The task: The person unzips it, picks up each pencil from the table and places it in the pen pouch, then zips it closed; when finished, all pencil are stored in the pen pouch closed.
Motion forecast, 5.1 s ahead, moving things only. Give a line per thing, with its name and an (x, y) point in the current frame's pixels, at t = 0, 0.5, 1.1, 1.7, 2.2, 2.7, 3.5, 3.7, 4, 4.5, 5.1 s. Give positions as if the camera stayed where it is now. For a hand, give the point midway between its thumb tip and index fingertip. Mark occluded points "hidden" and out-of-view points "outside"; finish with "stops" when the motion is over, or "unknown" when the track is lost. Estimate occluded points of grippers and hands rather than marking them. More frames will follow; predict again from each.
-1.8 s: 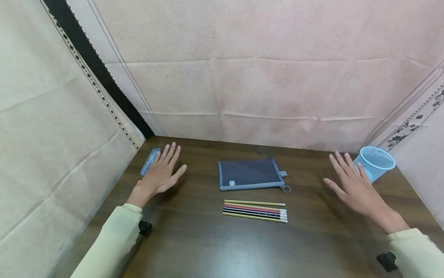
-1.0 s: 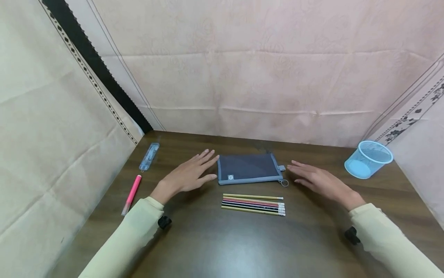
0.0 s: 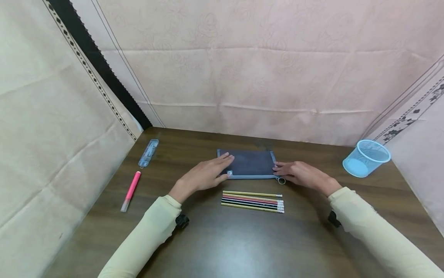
blue mesh zipper pouch: (248, 164) (246, 160) (244, 155) (242, 154) (243, 155) (244, 155) (246, 157) (250, 157) (254, 158) (260, 159) (260, 157)
left hand: (230, 168) (246, 175) (258, 176) (263, 177) (263, 176) (261, 172) (256, 168) (251, 165) (242, 164) (228, 162) (218, 157)
right hand: (277, 176) (275, 172) (271, 167) (270, 168) (271, 169) (268, 176) (272, 176) (276, 175) (281, 176) (289, 175) (293, 172)

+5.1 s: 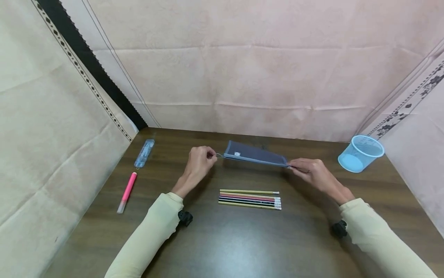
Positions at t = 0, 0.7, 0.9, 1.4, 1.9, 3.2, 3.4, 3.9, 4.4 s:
blue mesh zipper pouch: (256, 154) (257, 158) (255, 159) (254, 162) (253, 164) (249, 162) stops
yellow pencil: (249, 191) (249, 191) (249, 191) (249, 191) (249, 191) (247, 189) (248, 188) (252, 180) (253, 168)
left hand: (214, 156) (226, 163) (234, 166) (237, 167) (234, 165) stops
right hand: (289, 169) (287, 171) (285, 172) (285, 172) (274, 174) (246, 191) (247, 189) (250, 184) (251, 173)

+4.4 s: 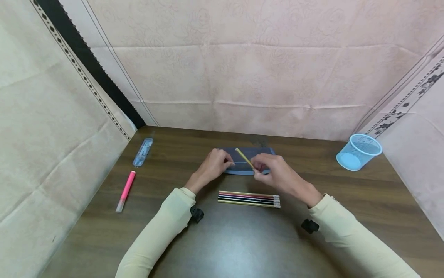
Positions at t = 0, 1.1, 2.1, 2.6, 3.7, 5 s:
yellow pencil: (253, 167) (254, 165) (248, 174) (248, 171) (246, 163) (245, 147)
right hand: (251, 171) (256, 163) (249, 173) (250, 170) (250, 160) (247, 158)

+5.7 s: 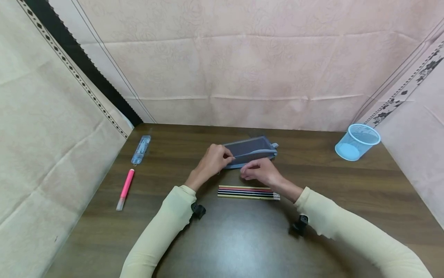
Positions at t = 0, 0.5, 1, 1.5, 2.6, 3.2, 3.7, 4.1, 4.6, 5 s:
yellow pencil: (248, 187) (248, 187) (249, 188) (248, 185) (249, 177) (245, 166) (245, 162) (245, 159) (247, 161) (248, 162)
right hand: (240, 172) (244, 185) (248, 188) (249, 187) (246, 180) (244, 172) (242, 167) (242, 163) (245, 160) (248, 161)

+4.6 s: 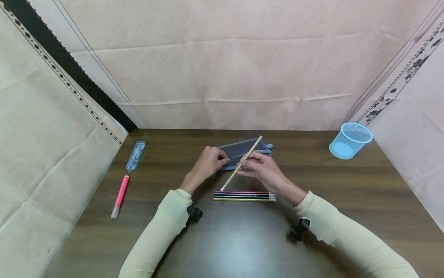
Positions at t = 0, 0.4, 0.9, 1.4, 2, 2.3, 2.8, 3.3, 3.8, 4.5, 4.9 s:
yellow pencil: (241, 163) (243, 164) (242, 166) (241, 161) (240, 159) (240, 155) (239, 146) stops
right hand: (240, 162) (243, 163) (242, 166) (242, 161) (242, 155) (241, 154) (242, 150) (242, 151) (237, 165) (243, 193) (243, 192)

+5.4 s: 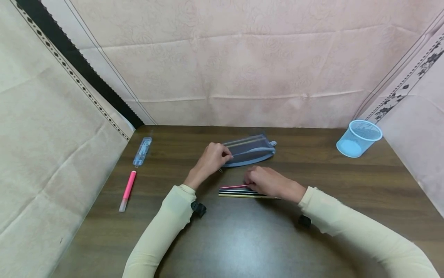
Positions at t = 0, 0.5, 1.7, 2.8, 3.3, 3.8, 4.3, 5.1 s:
pink pencil: (249, 185) (248, 181) (249, 156) (246, 166) (245, 161) (244, 157) (244, 153) (245, 146)
right hand: (246, 187) (245, 182) (246, 157) (246, 164) (246, 159) (246, 154) (244, 151) (245, 148)

